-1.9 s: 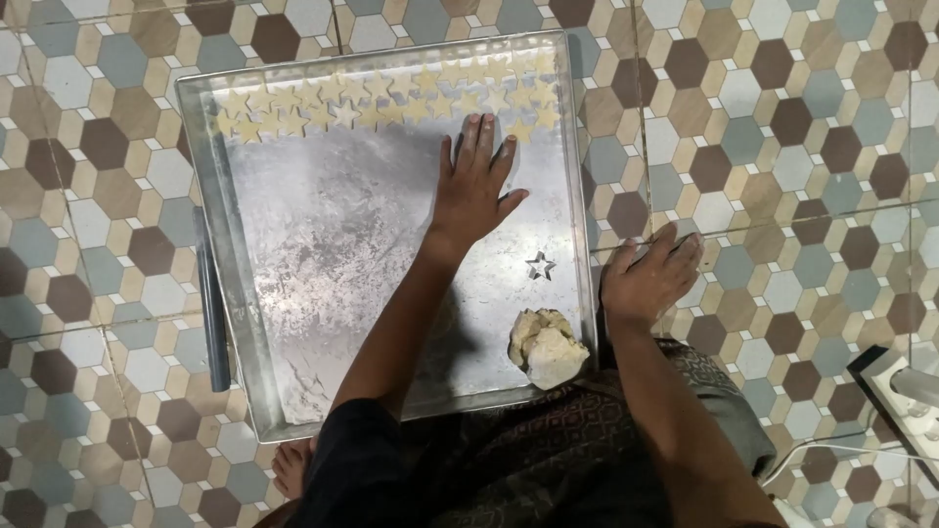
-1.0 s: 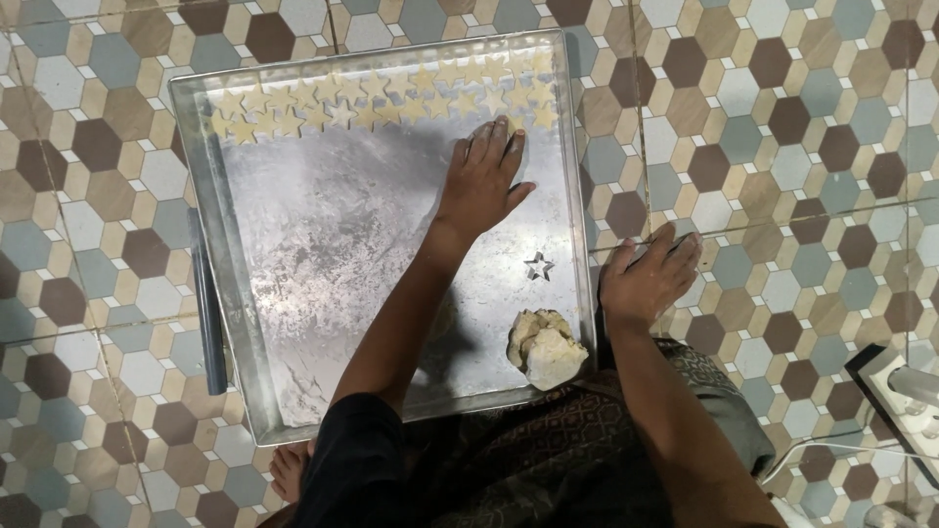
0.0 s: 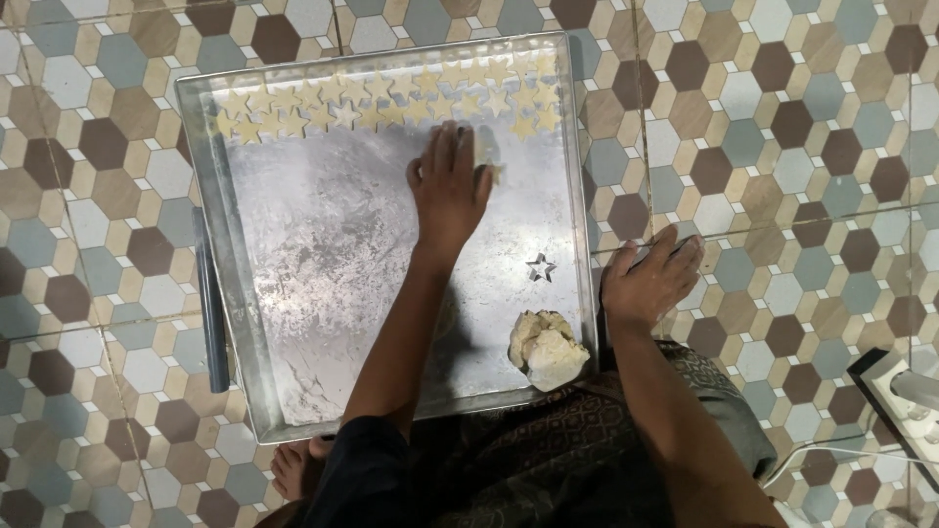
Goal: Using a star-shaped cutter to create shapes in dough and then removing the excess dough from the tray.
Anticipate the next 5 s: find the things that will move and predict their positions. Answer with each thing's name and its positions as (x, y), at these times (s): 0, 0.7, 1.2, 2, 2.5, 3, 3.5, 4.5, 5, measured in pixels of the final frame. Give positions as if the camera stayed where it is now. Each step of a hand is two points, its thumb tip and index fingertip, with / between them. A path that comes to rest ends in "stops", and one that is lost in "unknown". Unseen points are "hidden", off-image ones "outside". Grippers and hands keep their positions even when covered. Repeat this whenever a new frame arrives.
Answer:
star-shaped dough cutout: (496, 175) (496, 175) (496, 175) (496, 175) (490, 175) (469, 141) (472, 136) (466, 127) (466, 127)
left hand: (489, 164)/(469, 127) (485, 153)/(481, 139) (495, 144)/(483, 139) (491, 167)/(473, 142) (490, 185)/(480, 169) (468, 151)/(461, 139) (473, 145)/(462, 135) (290, 150)/(209, 110) unknown
right hand: (629, 241)/(675, 225) (630, 241)/(676, 225) (629, 241)/(674, 224) (632, 240)/(676, 224) (631, 241)/(675, 224) (629, 240)/(673, 223) (628, 240)/(673, 222) (673, 247)/(725, 230) (763, 270)/(751, 253)

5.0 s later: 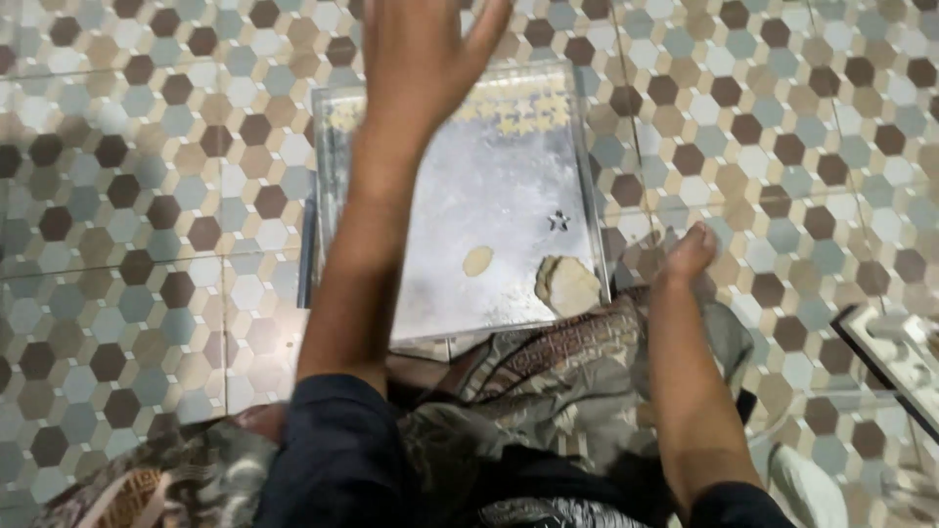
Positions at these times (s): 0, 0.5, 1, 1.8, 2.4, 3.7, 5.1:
dark gray rolling pin: (307, 249) (307, 249) (307, 249) (307, 249) (308, 221) (416, 206) (439, 226)
right hand: (701, 224)/(694, 221) (616, 226)/(613, 223) (411, 428)/(391, 416) (459, 437)/(465, 440) (445, 342)/(426, 330) (574, 192)/(580, 186) (460, 194)/(477, 166)

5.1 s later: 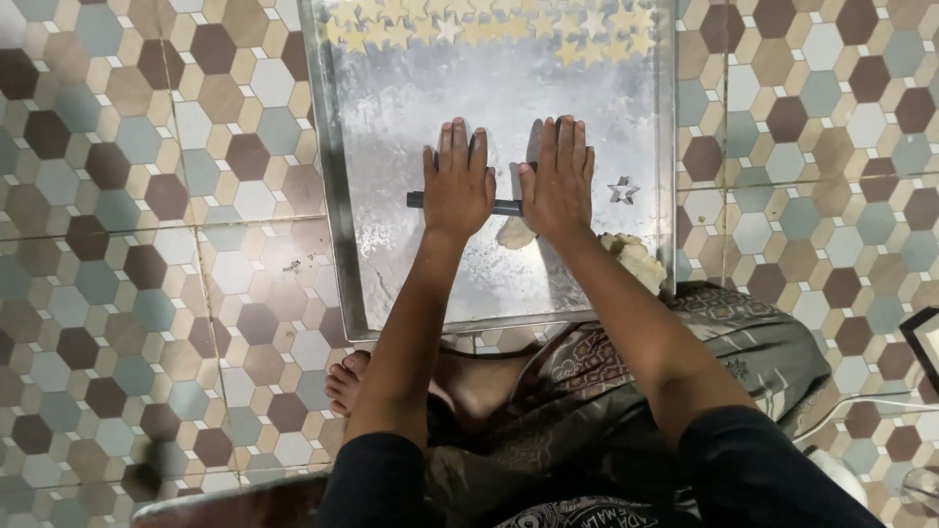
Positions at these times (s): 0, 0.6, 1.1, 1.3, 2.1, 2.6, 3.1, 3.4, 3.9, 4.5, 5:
dark gray rolling pin: (493, 205) (506, 190) (513, 219) (512, 218) (494, 217) (491, 222) (491, 227) (492, 226) (493, 207) (484, 231) (492, 205)
small flat piece of dough: (515, 230) (525, 230) (491, 209) stops
left hand: (491, 168)/(481, 128) (528, 253)/(526, 234) (464, 184)/(458, 162) (486, 189)/(471, 154) (454, 181)/(433, 146) (451, 185)/(436, 152) (455, 204)/(442, 169) (454, 195)/(437, 165) (449, 145)/(425, 118) (452, 223)/(431, 192) (450, 178)/(431, 147)
right hand: (524, 162)/(549, 121) (551, 223)/(551, 208) (541, 243)/(554, 231) (536, 230)/(549, 202) (506, 189)/(518, 149) (508, 178)/(526, 140) (503, 198)/(526, 155) (506, 188)/(531, 147) (510, 151)/(530, 107) (493, 204)/(515, 163) (493, 144)/(520, 101)

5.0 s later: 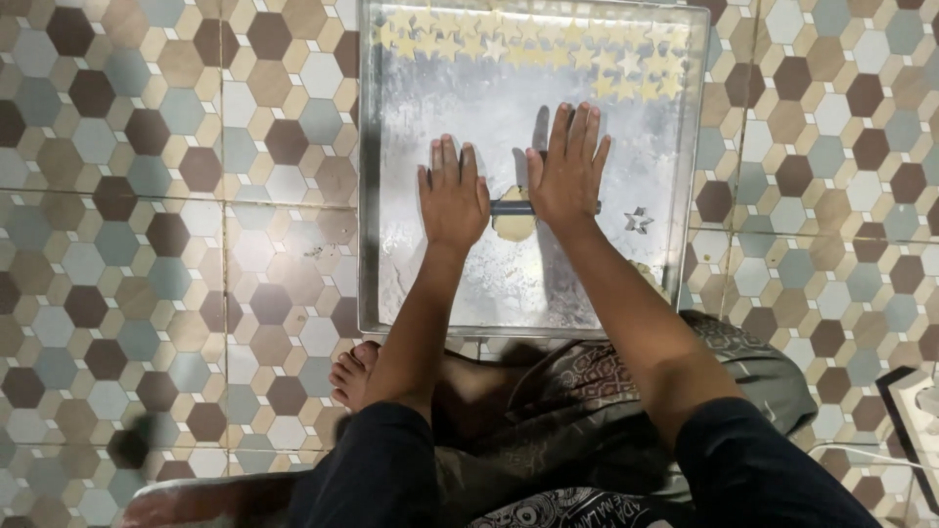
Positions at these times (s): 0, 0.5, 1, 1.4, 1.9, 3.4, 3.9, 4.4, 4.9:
dark gray rolling pin: (516, 208) (513, 203) (509, 207) (509, 167) (507, 201) (478, 298) (506, 284) (511, 195) (507, 189)
small flat piece of dough: (514, 217) (514, 217) (514, 217) (514, 217) (514, 217) (528, 202) (517, 193) (513, 185) (513, 185)
left hand: (482, 176)/(467, 142) (474, 174)/(455, 143) (480, 198)/(454, 160) (492, 123)/(466, 90) (495, 189)/(477, 155) (531, 222)/(512, 194) (501, 207)/(496, 190) (499, 161)/(486, 125) (487, 153)/(476, 105)
right hand: (530, 148)/(564, 109) (510, 156)/(534, 117) (502, 187)/(527, 142) (510, 115)/(540, 70) (503, 180)/(534, 142) (525, 310)/(517, 285) (537, 296)/(531, 277) (541, 185)/(560, 147) (537, 151)/(565, 111)

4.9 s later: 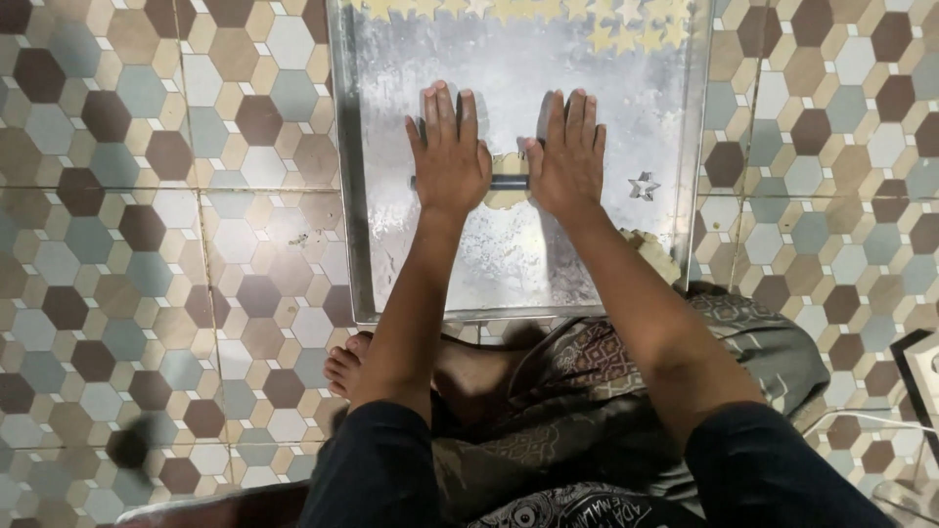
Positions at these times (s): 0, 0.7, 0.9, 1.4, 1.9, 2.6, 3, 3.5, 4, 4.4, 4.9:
dark gray rolling pin: (500, 182) (511, 216) (510, 211) (498, 152) (500, 144) (503, 197) (504, 158) (506, 139) (502, 179) (497, 207) (498, 138)
left hand: (479, 144)/(464, 92) (488, 204)/(467, 167) (486, 182)/(460, 147) (465, 86)/(432, 56) (480, 74)/(446, 36) (487, 190)/(463, 154) (487, 110)/(459, 79) (492, 81)/(465, 43) (487, 175)/(466, 138) (487, 226)/(468, 185) (479, 88)/(451, 55)
right hand: (531, 140)/(561, 95) (535, 199)/(565, 159) (536, 183)/(567, 144) (538, 83)/(578, 45) (534, 69)/(570, 25) (532, 171)/(561, 135) (542, 102)/(581, 62) (542, 68)/(582, 24) (525, 153)/(558, 118) (515, 204)/(545, 166) (528, 66)/(567, 33)

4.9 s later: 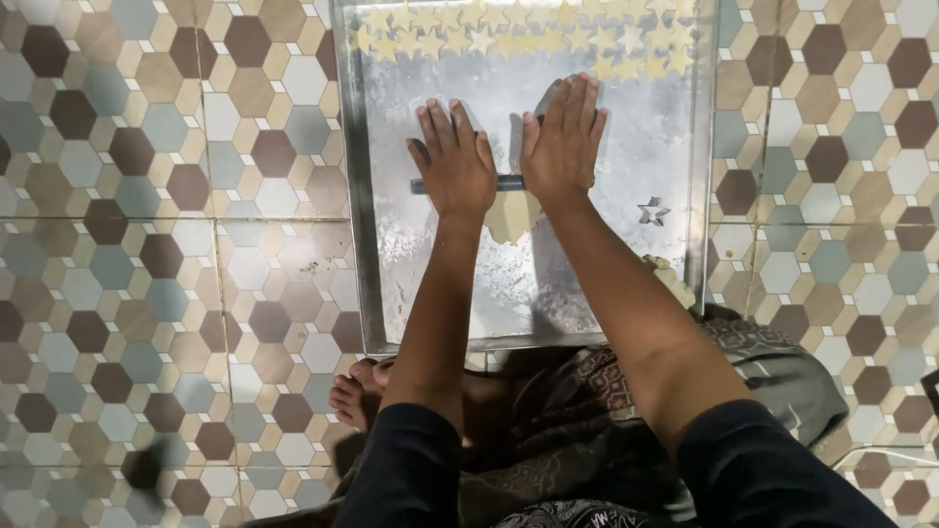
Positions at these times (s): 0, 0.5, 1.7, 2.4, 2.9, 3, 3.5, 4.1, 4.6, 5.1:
dark gray rolling pin: (500, 183) (499, 196) (502, 182) (501, 194) (503, 259) (504, 261) (497, 210) (491, 177) (500, 238) (510, 294)
left hand: (481, 135)/(453, 105) (485, 169)/(463, 133) (491, 144)/(462, 115) (488, 159)/(469, 119) (481, 284)/(477, 246) (480, 292)/(477, 251) (485, 184)/(466, 150) (483, 126)/(456, 84) (489, 255)/(475, 215) (485, 282)/(464, 261)
right hand: (528, 115)/(567, 82) (521, 144)/(563, 110) (528, 150)/(565, 109) (520, 158)/(559, 119) (509, 297)/(545, 241) (511, 303)/(545, 247) (518, 188)/(548, 150) (520, 121)/(565, 83) (510, 266)/(546, 216) (546, 333)/(558, 293)

